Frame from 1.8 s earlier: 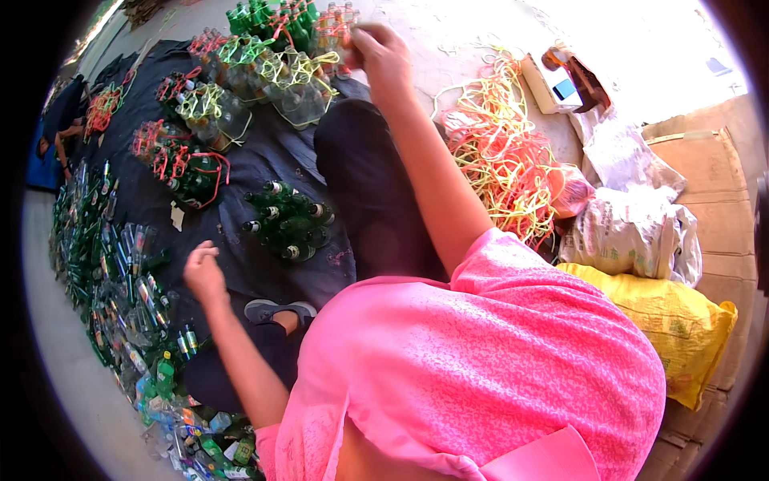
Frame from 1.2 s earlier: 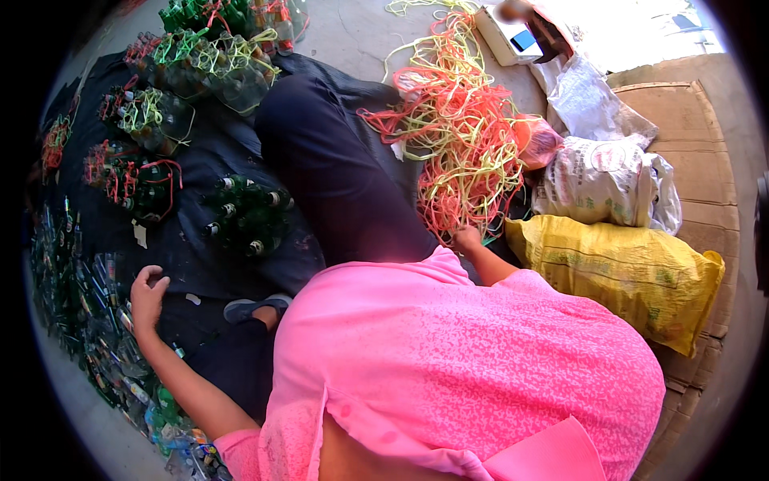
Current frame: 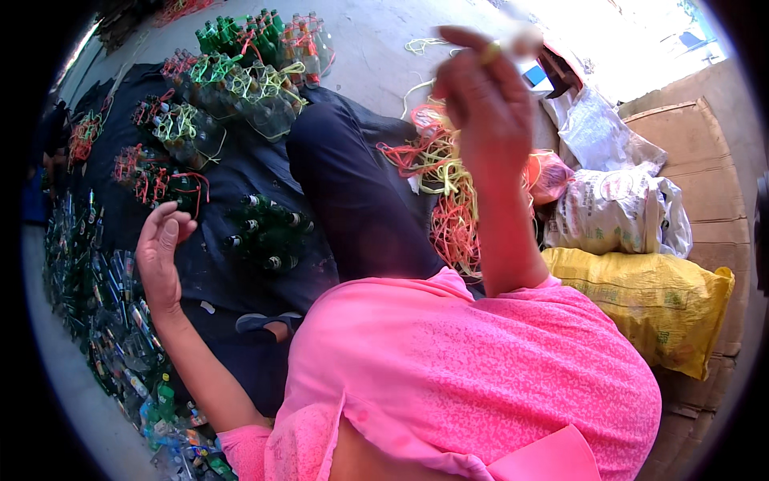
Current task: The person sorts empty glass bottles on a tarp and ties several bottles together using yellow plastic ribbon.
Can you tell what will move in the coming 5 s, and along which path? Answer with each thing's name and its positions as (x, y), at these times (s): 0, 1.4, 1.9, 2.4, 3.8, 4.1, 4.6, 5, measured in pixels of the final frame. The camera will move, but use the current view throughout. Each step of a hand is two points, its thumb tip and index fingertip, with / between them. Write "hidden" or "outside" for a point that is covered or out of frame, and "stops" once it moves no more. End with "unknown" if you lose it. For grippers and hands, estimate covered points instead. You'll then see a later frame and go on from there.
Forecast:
yellow plastic ribbon: (490, 53) (182, 204) (205, 241) (239, 286) (128, 249) (138, 232) (136, 218) (135, 227)
right hand: (450, 63)/(437, 50) (445, 152)/(446, 147) (544, 158)/(551, 156) (455, 163)/(453, 176) (143, 158)/(146, 153) (136, 220)/(139, 219) (126, 204)/(127, 214) (131, 214)/(139, 214)

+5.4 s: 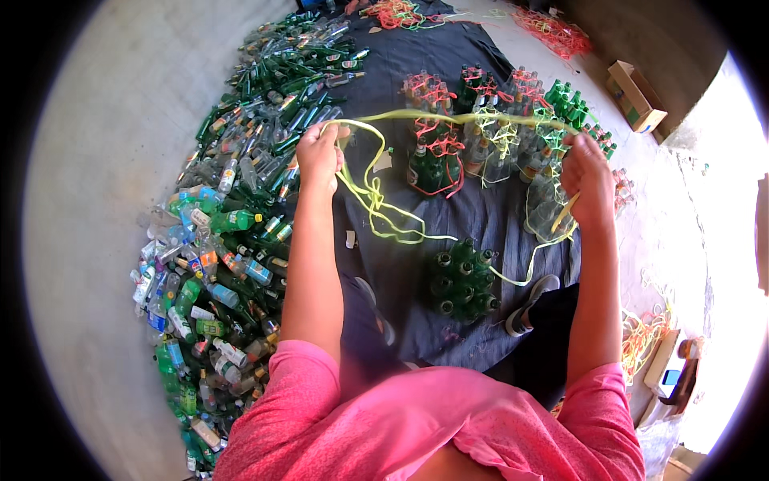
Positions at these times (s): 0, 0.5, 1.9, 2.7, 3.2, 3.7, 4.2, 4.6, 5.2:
yellow plastic ribbon: (402, 115) (429, 184) (458, 161) (478, 189) (480, 191) (477, 180) (481, 182) (479, 185) (472, 186)
left hand: (333, 126)/(338, 124) (328, 126)/(338, 122) (352, 137)/(364, 131) (451, 180)/(460, 169) (462, 188)/(466, 162) (450, 177)/(458, 168) (455, 185)/(465, 178) (463, 185)/(467, 183) (460, 192)/(457, 185)
right hand: (580, 137)/(566, 142) (601, 140)/(592, 134) (657, 175)/(659, 185) (476, 189)/(475, 188) (476, 204)/(471, 186) (491, 184)/(485, 179) (500, 173)/(494, 182) (496, 177)/(489, 189) (483, 195)/(478, 195)

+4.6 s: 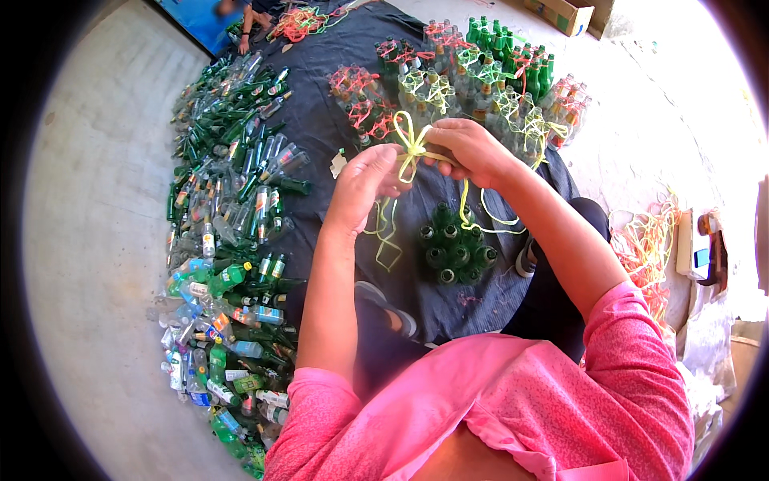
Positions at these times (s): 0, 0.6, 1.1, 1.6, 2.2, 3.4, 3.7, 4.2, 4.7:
yellow plastic ribbon: (415, 149) (410, 153) (410, 168) (401, 165) (390, 155) (397, 167) (401, 168) (403, 164) (383, 127)
left hand: (396, 156)/(403, 153) (399, 163)/(395, 158) (404, 168)/(403, 164) (392, 162)/(387, 159) (348, 144)/(351, 135) (381, 158)/(379, 153) (377, 156)/(375, 150) (362, 150)/(363, 138) (309, 150)/(312, 151)
right hand: (427, 134)/(426, 149) (423, 157)/(420, 159) (416, 165)/(418, 169) (411, 172)/(411, 165) (425, 178)/(427, 177) (399, 182)/(399, 177) (412, 181)/(415, 182) (417, 175)/(413, 180) (466, 122)/(469, 117)

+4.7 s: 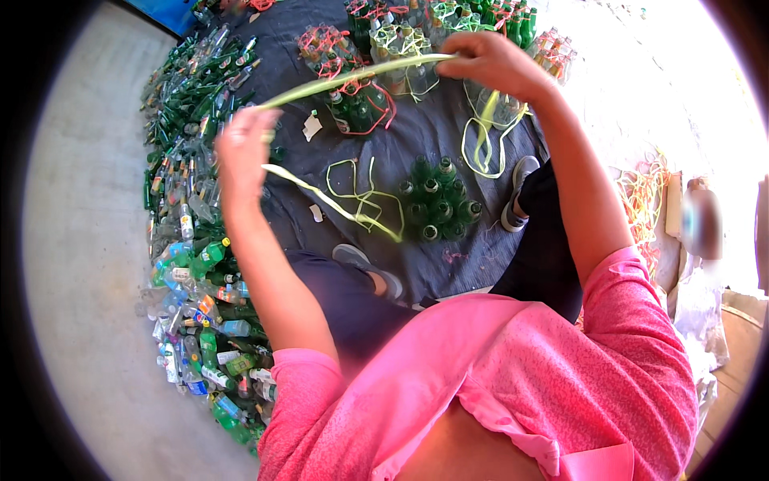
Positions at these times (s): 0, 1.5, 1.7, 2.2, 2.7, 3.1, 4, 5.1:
yellow plastic ribbon: (348, 77) (368, 136) (356, 193) (340, 120) (341, 201) (318, 106) (349, 124) (377, 151)
left hand: (270, 111)/(274, 111) (361, 121)/(363, 108) (389, 128)/(393, 118) (243, 143)/(232, 137) (368, 129)/(376, 123) (284, 117)/(294, 123) (345, 131)/(356, 109) (344, 171)/(349, 172)
right hand: (440, 66)/(444, 62) (391, 139)/(399, 131) (389, 129)/(399, 131) (413, 96)/(424, 107) (372, 124)/(374, 137) (385, 98)/(380, 119) (383, 127)/(383, 140) (433, 125)/(434, 127)

